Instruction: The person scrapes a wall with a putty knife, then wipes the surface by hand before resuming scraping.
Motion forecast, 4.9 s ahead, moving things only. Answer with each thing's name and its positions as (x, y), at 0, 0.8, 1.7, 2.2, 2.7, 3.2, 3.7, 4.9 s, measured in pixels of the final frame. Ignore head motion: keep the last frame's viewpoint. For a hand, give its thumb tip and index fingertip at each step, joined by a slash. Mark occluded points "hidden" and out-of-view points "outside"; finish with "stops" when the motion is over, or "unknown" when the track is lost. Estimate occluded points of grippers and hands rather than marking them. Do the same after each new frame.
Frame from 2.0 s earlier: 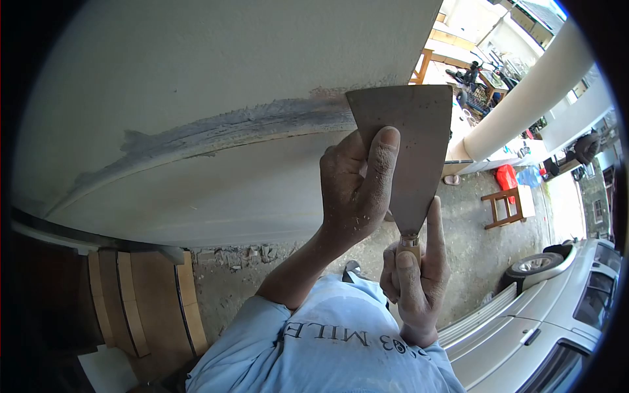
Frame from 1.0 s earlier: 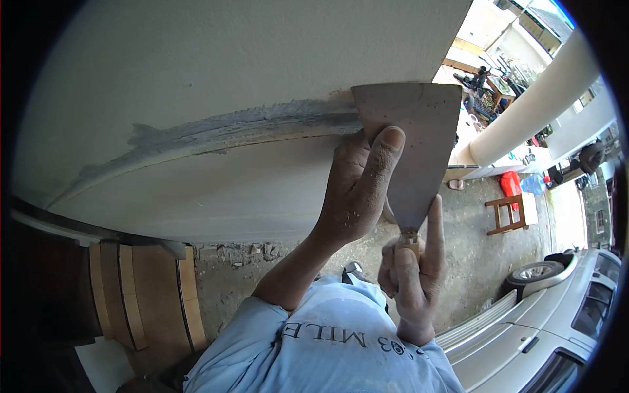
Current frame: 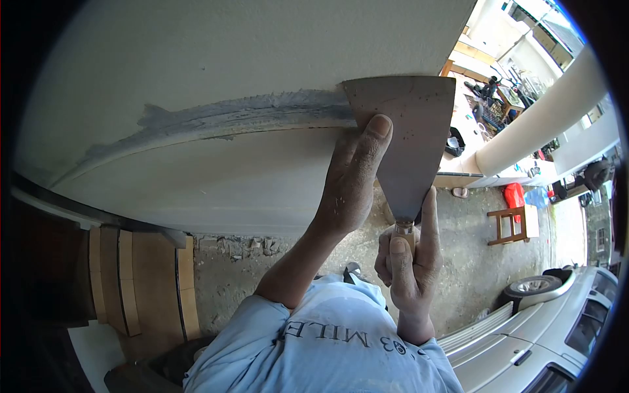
wide metal putty knife: (408, 152) (410, 152) (398, 150) (403, 154) (402, 152) (471, 164) (440, 230) (398, 300)
left hand: (374, 123)/(398, 125) (374, 124)/(405, 134) (364, 130)/(402, 143) (364, 131)/(394, 143) (353, 125)/(401, 137) (320, 189)/(388, 156) (421, 170)/(431, 97) (235, 288)/(236, 268)
right hand: (396, 241)/(422, 192) (399, 240)/(424, 191) (386, 240)/(410, 192) (395, 239)/(425, 193) (395, 241)/(418, 194) (427, 246)/(470, 205) (411, 273)/(440, 256) (384, 335)/(407, 313)

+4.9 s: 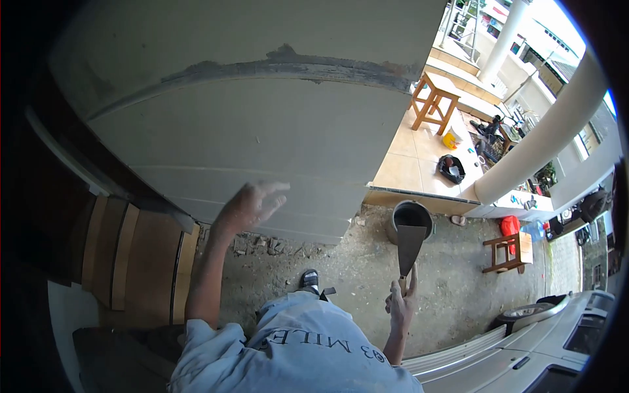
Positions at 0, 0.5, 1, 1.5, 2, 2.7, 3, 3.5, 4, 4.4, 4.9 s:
wide metal putty knife: (408, 252) (382, 257) (338, 233) (297, 216) (323, 190) (339, 162) (338, 147) (340, 140) (365, 126) (380, 116) (389, 115)
right hand: (396, 285)/(415, 267) (373, 291)/(391, 270) (323, 269)/(349, 250) (280, 251)/(307, 234) (306, 230)/(333, 210) (324, 203)/(347, 181) (322, 189)/(346, 167) (326, 181)/(345, 162) (350, 172)/(354, 155) (373, 163)/(371, 146) (383, 159)/(383, 145)

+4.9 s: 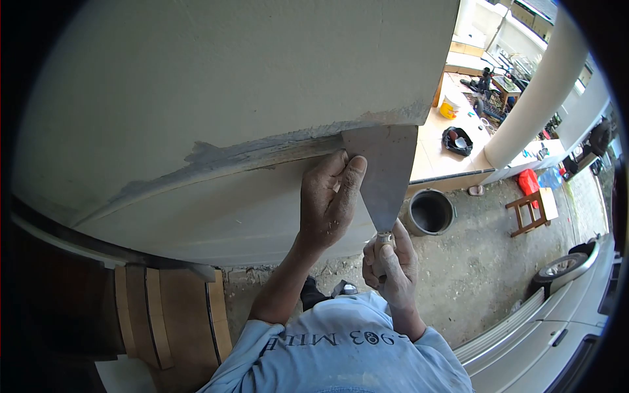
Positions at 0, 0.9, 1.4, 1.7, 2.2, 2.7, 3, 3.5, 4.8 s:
wide metal putty knife: (383, 180) (387, 174) (387, 174) (389, 168) (394, 173) stops
left hand: (359, 159)/(365, 171) (369, 154)/(374, 175) (369, 153)/(377, 173) (368, 149)/(380, 165) (375, 155)/(381, 176) (376, 152)/(386, 169) (375, 146)/(390, 157) (376, 141)/(389, 162) (378, 142)/(387, 169)
right hand: (387, 245)/(383, 211) (386, 245)/(384, 210) (386, 246)/(386, 211) (389, 246)/(388, 211) (391, 242)/(390, 208) (389, 240)/(386, 207) (392, 243)/(391, 207) stops

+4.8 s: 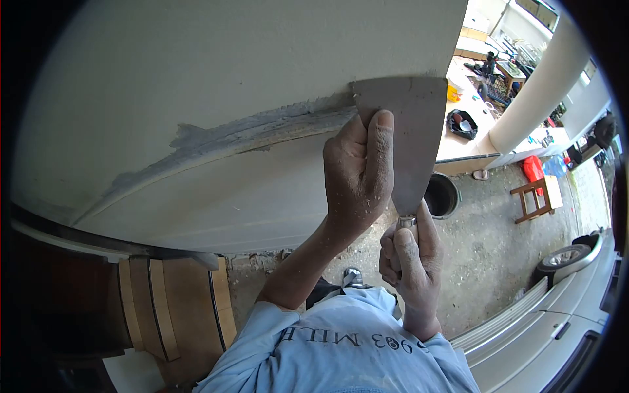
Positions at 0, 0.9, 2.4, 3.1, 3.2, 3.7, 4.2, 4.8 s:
left hand: (388, 116)/(397, 148) (391, 121)/(394, 157) (391, 124)/(403, 149) (390, 119)/(406, 135) (391, 115)/(406, 135) (391, 114)/(404, 129) (388, 120)/(403, 140) (384, 123)/(396, 142)

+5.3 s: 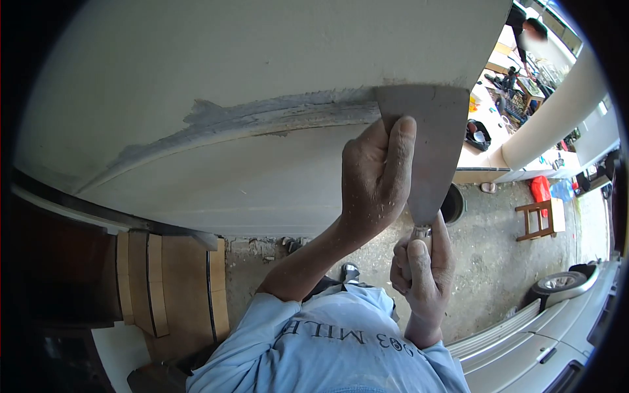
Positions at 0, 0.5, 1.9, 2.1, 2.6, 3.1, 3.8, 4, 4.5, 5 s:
wide metal putty knife: (428, 157) (421, 153) (417, 162) (418, 152) (424, 148) (428, 155) (422, 151) (419, 154) (414, 161) (418, 158)
left hand: (409, 122)/(418, 143) (400, 116)/(413, 139) (402, 129)/(407, 158) (398, 120)/(406, 148) (406, 116)/(417, 135) (414, 117)/(416, 158) (407, 109)/(403, 152) (402, 119)/(400, 158) (394, 129)/(405, 159) (399, 138)/(411, 146)
right hand: (414, 237)/(420, 198) (412, 242)/(414, 200) (403, 241)/(405, 201) (399, 240)/(406, 198) (406, 238)/(415, 197) (408, 244)/(417, 204) (403, 235)/(410, 196) (405, 236)/(410, 198) (399, 240)/(403, 203) (405, 236)/(404, 201)

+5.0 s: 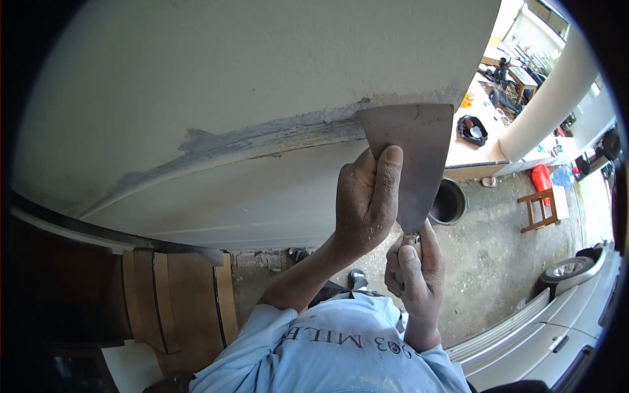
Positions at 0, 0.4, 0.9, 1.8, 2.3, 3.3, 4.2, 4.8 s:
wide metal putty knife: (414, 170) (410, 161) (416, 161) (420, 174) (420, 174) (409, 161) (398, 168) (427, 161)
left hand: (392, 154)/(405, 160) (388, 143)/(400, 158) (394, 141)/(410, 149) (407, 151)/(411, 174) (405, 152)/(410, 177) (388, 139)/(400, 161) (376, 152)/(390, 162) (412, 139)/(423, 160)
right hand: (406, 249)/(402, 213) (400, 247)/(403, 207) (400, 246)/(405, 206) (408, 252)/(407, 215) (408, 250)/(407, 214) (399, 248)/(400, 208) (390, 244)/(394, 204) (412, 242)/(410, 206)

